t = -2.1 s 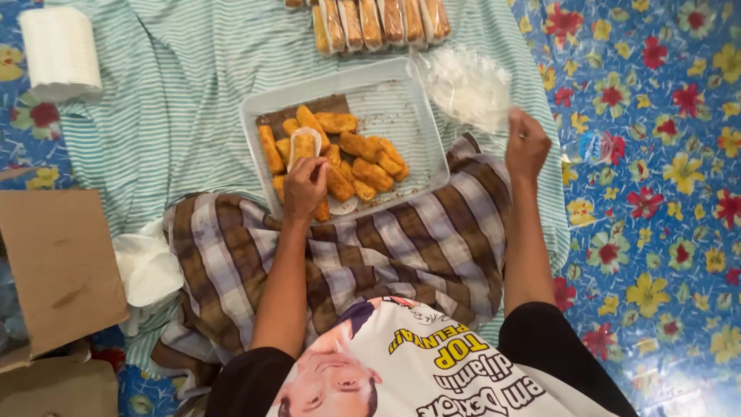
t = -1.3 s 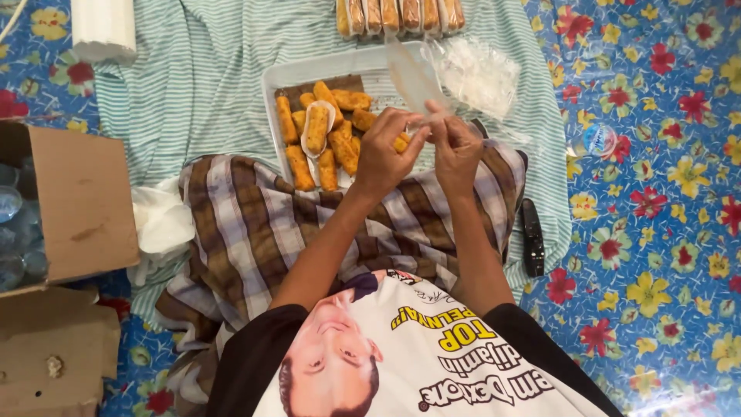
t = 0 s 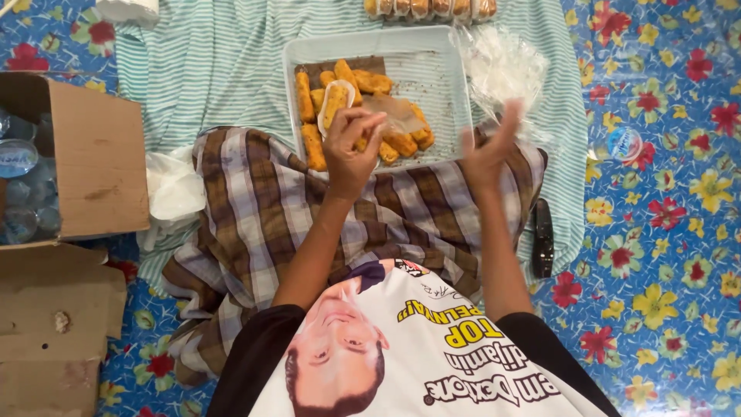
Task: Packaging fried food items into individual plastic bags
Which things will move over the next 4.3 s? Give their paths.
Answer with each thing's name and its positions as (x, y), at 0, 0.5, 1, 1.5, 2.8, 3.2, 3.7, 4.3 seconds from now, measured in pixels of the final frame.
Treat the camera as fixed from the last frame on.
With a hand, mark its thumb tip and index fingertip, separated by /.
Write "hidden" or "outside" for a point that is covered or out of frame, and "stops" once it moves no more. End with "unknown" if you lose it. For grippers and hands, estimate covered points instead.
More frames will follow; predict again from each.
small clear plastic bag: (391, 114) (400, 124) (393, 124) (397, 134) (395, 136) (401, 137) (382, 130) (381, 135)
left hand: (384, 123)/(385, 115) (440, 166)/(430, 139) (371, 136)/(364, 119) (374, 139)/(362, 118) (375, 138)/(372, 149) (375, 136)/(372, 147) (381, 145)/(372, 153) (376, 140)/(377, 143)
right hand: (463, 127)/(510, 100) (423, 144)/(445, 102) (436, 113)/(429, 89) (428, 119)/(417, 96) (432, 123)/(408, 107) (422, 129)/(452, 126) (376, 149)/(387, 139) (387, 142)/(388, 133)

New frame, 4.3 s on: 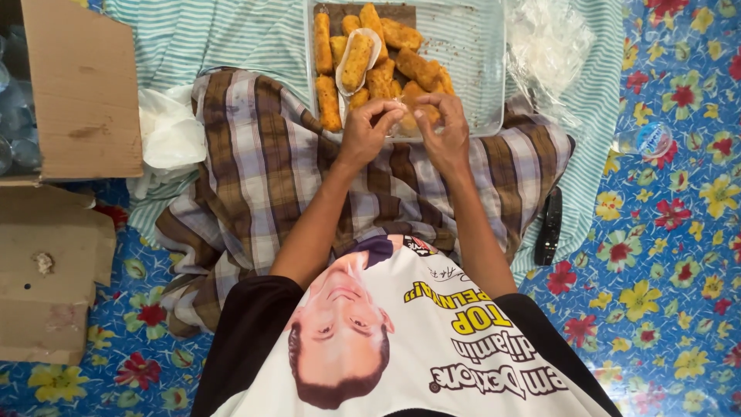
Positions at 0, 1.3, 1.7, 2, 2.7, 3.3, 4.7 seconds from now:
small clear plastic bag: (411, 102) (429, 95) (434, 105) (436, 107) (441, 111) (439, 99) (466, 102)
left hand: (405, 108)/(405, 111) (410, 118)/(413, 102) (414, 124)/(414, 119) (411, 126)/(409, 118) (413, 126)/(405, 125) (414, 117)/(412, 115) (383, 77)/(358, 38)
right hand: (416, 111)/(418, 100) (432, 110)/(423, 96) (447, 106)/(441, 88) (477, 100)/(470, 87) (490, 92)/(488, 87) (504, 102)/(480, 77) (474, 89)/(463, 81)

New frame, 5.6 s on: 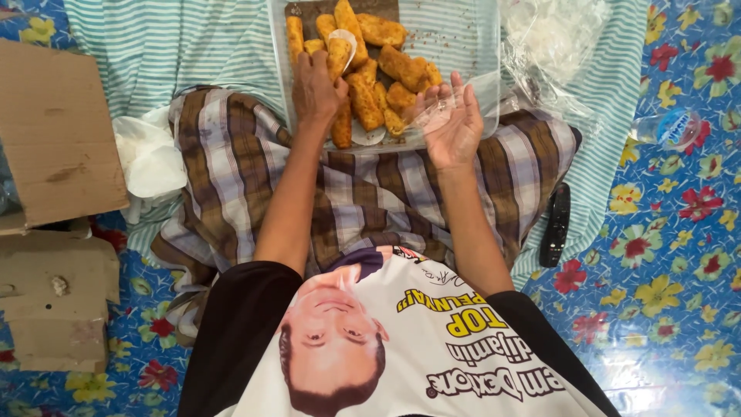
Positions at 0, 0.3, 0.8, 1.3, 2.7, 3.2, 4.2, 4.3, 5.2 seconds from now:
fried roll in white paper liner: (337, 56) (360, 78) (388, 147) (394, 145) (330, 82) stops
small clear plastic bag: (459, 100) (464, 99) (466, 104) (460, 106) (449, 116) (437, 121) (380, 122) (380, 121) (398, 124)
left hand: (339, 79)/(325, 62) (355, 97)/(348, 78) (377, 160)/(381, 138) (386, 160)/(387, 133) (403, 139)/(400, 119) (400, 128)/(398, 128) (398, 131)/(389, 135) (397, 133)/(390, 137) (381, 138)/(389, 139)
right hand: (469, 88)/(456, 77) (473, 87)/(461, 75) (475, 93)/(464, 79) (462, 100)/(449, 80) (471, 103)/(451, 86) (435, 114)/(427, 97) (384, 153)/(394, 134) (385, 153)/(393, 135) (406, 141)/(408, 135)

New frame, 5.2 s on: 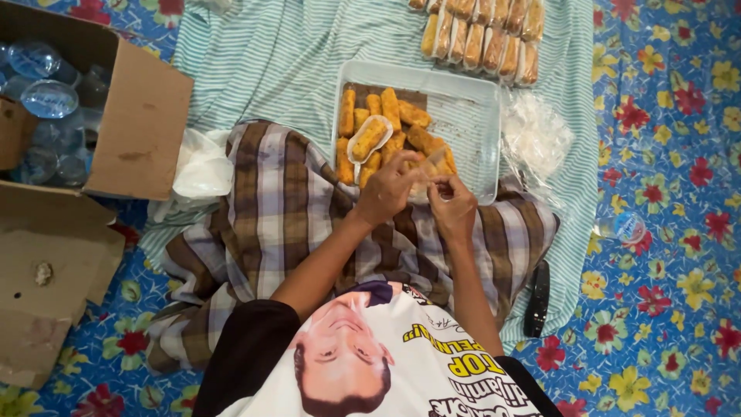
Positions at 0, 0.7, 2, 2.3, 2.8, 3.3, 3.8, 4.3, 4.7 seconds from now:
fried roll in white paper liner: (368, 139) (368, 139) (368, 139) (368, 139) (375, 133) (375, 132) (394, 155) (419, 192) (433, 191)
small clear plastic bag: (428, 169) (437, 170) (448, 164) (452, 170) (467, 168) (469, 165) stops
left hand: (414, 176)/(421, 177) (408, 185)/(421, 182) (429, 183)/(438, 171) (432, 187)/(434, 164) (380, 156)/(367, 118) (371, 147)/(366, 130) (387, 163)/(387, 146) (413, 204)/(419, 184) (426, 204)/(431, 180)
right hand: (431, 185)/(433, 180) (423, 180)/(427, 178) (472, 170)/(451, 149) (458, 165)/(446, 152) (467, 160)/(458, 152) (471, 157)/(462, 149) (478, 158)/(470, 147) (475, 164)/(465, 149) (464, 170)/(457, 151)

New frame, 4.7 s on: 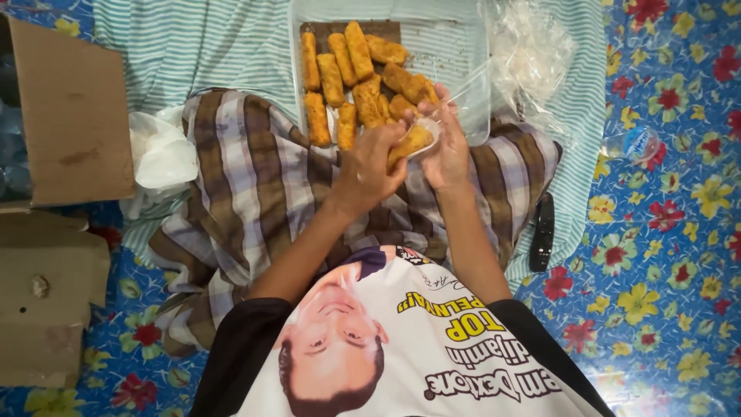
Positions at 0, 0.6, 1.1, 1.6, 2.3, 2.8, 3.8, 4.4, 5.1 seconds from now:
fried roll in white paper liner: (412, 141) (418, 130) (424, 125) (433, 124) (448, 109) (450, 108) (432, 87) (431, 98) (435, 90)
small clear plastic bag: (456, 98) (456, 105) (450, 112) (449, 111) (464, 97) (463, 97) (438, 80) (435, 94) (432, 97)
left hand: (406, 157)/(406, 130) (408, 143)/(407, 127) (413, 140)/(409, 122) (416, 162)/(409, 122) (424, 142)/(423, 125) (417, 138)/(418, 133) (407, 131)/(405, 112) (410, 128)/(399, 120) (408, 120)/(401, 122)
right hand: (447, 108)/(437, 86) (445, 111)/(432, 85) (455, 111)/(436, 84) (463, 101)/(450, 80) (456, 113)/(441, 72) (453, 88)/(454, 61) (418, 111)/(419, 61) (450, 75)/(446, 48) (416, 103)/(424, 64)

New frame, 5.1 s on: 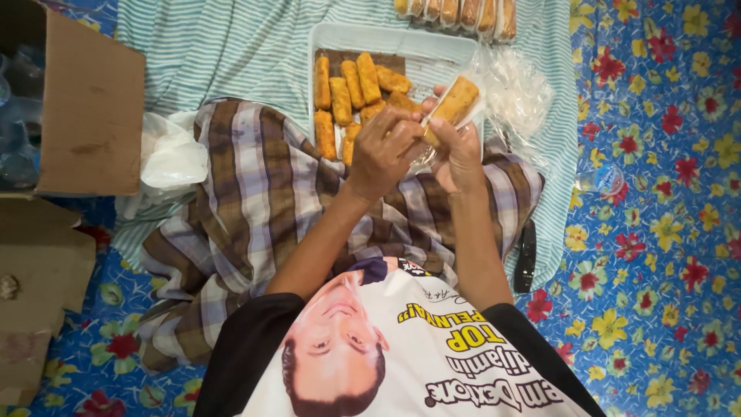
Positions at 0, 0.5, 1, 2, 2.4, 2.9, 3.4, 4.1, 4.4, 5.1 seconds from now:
fried roll in white paper liner: (452, 109) (446, 109) (438, 133) (402, 160) stops
small clear plastic bag: (448, 115) (439, 119) (434, 150) (412, 161) (408, 159) (413, 157) (410, 159) (405, 159) stops
left hand: (429, 131)/(422, 132) (419, 127)/(400, 147) (416, 171)/(407, 147) (389, 140)/(387, 138) (382, 142)/(377, 145) (387, 149)/(383, 140) (390, 152)/(384, 146) (384, 138)/(370, 147) (383, 136)/(370, 147) (383, 139)/(378, 138)
right hand: (431, 121)/(438, 88) (416, 133)/(424, 102) (421, 169)/(416, 140) (426, 180)/(418, 148) (425, 157)/(427, 160) (432, 146)/(430, 154) (430, 149)/(427, 155) (422, 145)/(429, 159) (425, 151)/(436, 164) (421, 151)/(432, 165)

